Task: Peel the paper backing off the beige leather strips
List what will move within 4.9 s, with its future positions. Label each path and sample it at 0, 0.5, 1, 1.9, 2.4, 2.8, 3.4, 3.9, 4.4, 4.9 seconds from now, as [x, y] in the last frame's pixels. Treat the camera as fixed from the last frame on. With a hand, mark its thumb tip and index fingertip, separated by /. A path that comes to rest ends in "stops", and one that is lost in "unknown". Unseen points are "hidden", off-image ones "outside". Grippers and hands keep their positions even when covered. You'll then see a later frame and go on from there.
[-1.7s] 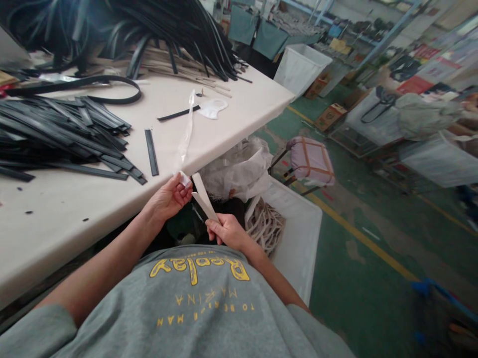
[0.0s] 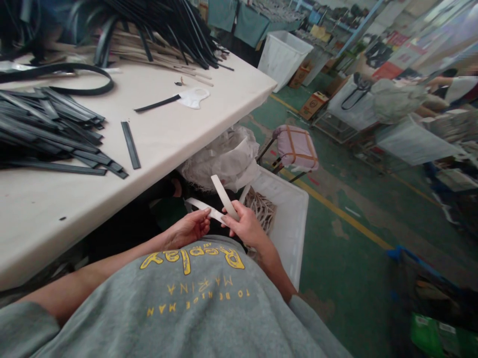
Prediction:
beige leather strip: [213, 213] [218, 210] [216, 208] [216, 206] [221, 211] [236, 212] [242, 245] [233, 223] [235, 214] [234, 208]
beige leather strip: [224, 197] [227, 192] [224, 186] [223, 184] [235, 181] [269, 188] [320, 180] [261, 158] [265, 149] [236, 155]
white translucent backing strip: [196, 203] [197, 200] [198, 200] [201, 197] [207, 202] [223, 207] [228, 228] [229, 220] [234, 217] [233, 211]
left hand: [210, 209]/[209, 212] [205, 205]/[202, 208] [209, 205]/[205, 207] [207, 202]/[204, 203] [207, 202]/[206, 203] [214, 194]/[220, 195] [220, 190]/[222, 189] [236, 197]/[236, 200] [242, 203]/[238, 209] [249, 196]/[243, 204]
right hand: [225, 217]/[226, 213] [224, 213]/[225, 209] [221, 209]/[222, 205] [220, 206]/[222, 202] [218, 208]/[214, 201] [241, 209]/[240, 208] [280, 196]/[275, 199] [232, 177]/[232, 180] [234, 181]/[228, 179] [237, 177]/[230, 180]

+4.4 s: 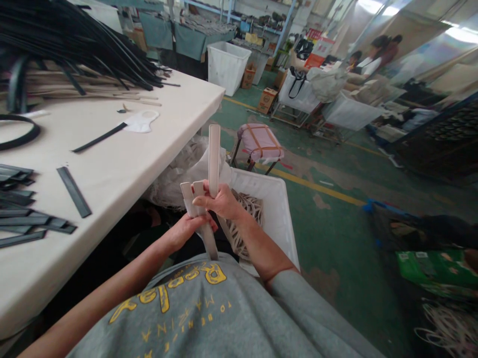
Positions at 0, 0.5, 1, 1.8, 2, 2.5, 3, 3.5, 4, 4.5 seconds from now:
beige leather strip: [205, 231] [202, 225] [225, 211] hidden hidden hidden hidden hidden hidden hidden
beige leather strip: [214, 159] [188, 172] [251, 179] [295, 177] [265, 186] [228, 191] [181, 182] [179, 172] [196, 185] [199, 200]
white translucent backing strip: [205, 234] [202, 229] [223, 214] hidden hidden hidden hidden hidden hidden hidden
white translucent backing strip: hidden hidden hidden hidden hidden [188, 195] [173, 203] [175, 196] stops
white translucent backing strip: hidden hidden hidden hidden hidden hidden hidden [186, 211] [203, 212] hidden
left hand: [212, 216]/[211, 222] [215, 207]/[213, 217] [221, 229]/[219, 237] [186, 208]/[184, 206] [190, 196]/[187, 196] [195, 197]/[191, 201] [183, 217]/[178, 216] [181, 211]/[182, 214] [184, 206]/[184, 210] [173, 192]/[173, 197]
right hand: [191, 200]/[190, 197] [194, 194]/[191, 198] [232, 186]/[225, 191] [278, 187]/[273, 187] [253, 197]/[245, 201] [216, 202]/[210, 207] [173, 207]/[178, 213] [177, 198]/[182, 203] [198, 199]/[201, 202] [193, 222]/[201, 242]

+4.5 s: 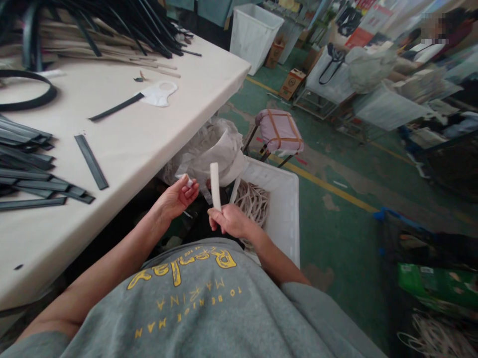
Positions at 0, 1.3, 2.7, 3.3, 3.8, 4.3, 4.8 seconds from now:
beige leather strip: [215, 187] [214, 218] [210, 222] [198, 218] [205, 214] [208, 215] [244, 249]
white translucent backing strip: [186, 180] [184, 191] [178, 222] [185, 216] [188, 210] [191, 210] [228, 239]
left hand: [188, 175]/[188, 181] [200, 208]/[202, 208] [201, 224]/[196, 228] [200, 219]/[196, 221] [198, 215]/[192, 217] [201, 215]/[194, 217] [185, 196]/[194, 193]
right hand: [207, 209]/[213, 229] [218, 226]/[213, 223] [220, 218]/[210, 202] [209, 218]/[200, 204] [211, 221]/[203, 211] [210, 222]/[203, 217] [297, 229]/[286, 238]

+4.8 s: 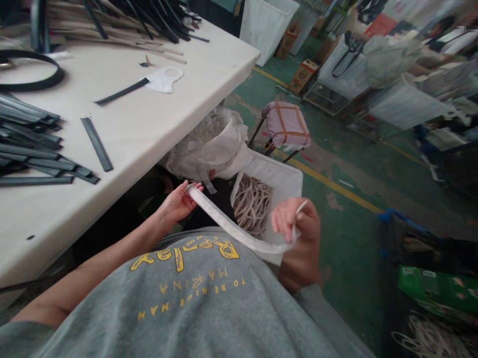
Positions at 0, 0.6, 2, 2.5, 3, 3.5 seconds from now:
beige leather strip: [243, 237] [223, 219] [295, 183] hidden hidden hidden
white translucent backing strip: [228, 226] [212, 219] [287, 193] hidden hidden hidden
white translucent backing strip: [208, 185] [208, 185] [208, 185] [208, 185] [210, 179] [197, 181]
left hand: [188, 184]/[196, 182] [216, 202]/[218, 205] [202, 192]/[202, 195] [209, 189]/[206, 193] [216, 186]/[212, 189] [205, 206]/[202, 209]
right hand: [296, 216]/[286, 226] [226, 153]/[223, 161] [328, 158]/[304, 157] [250, 188]/[246, 190] [228, 196]/[224, 198] [192, 193]/[193, 196]

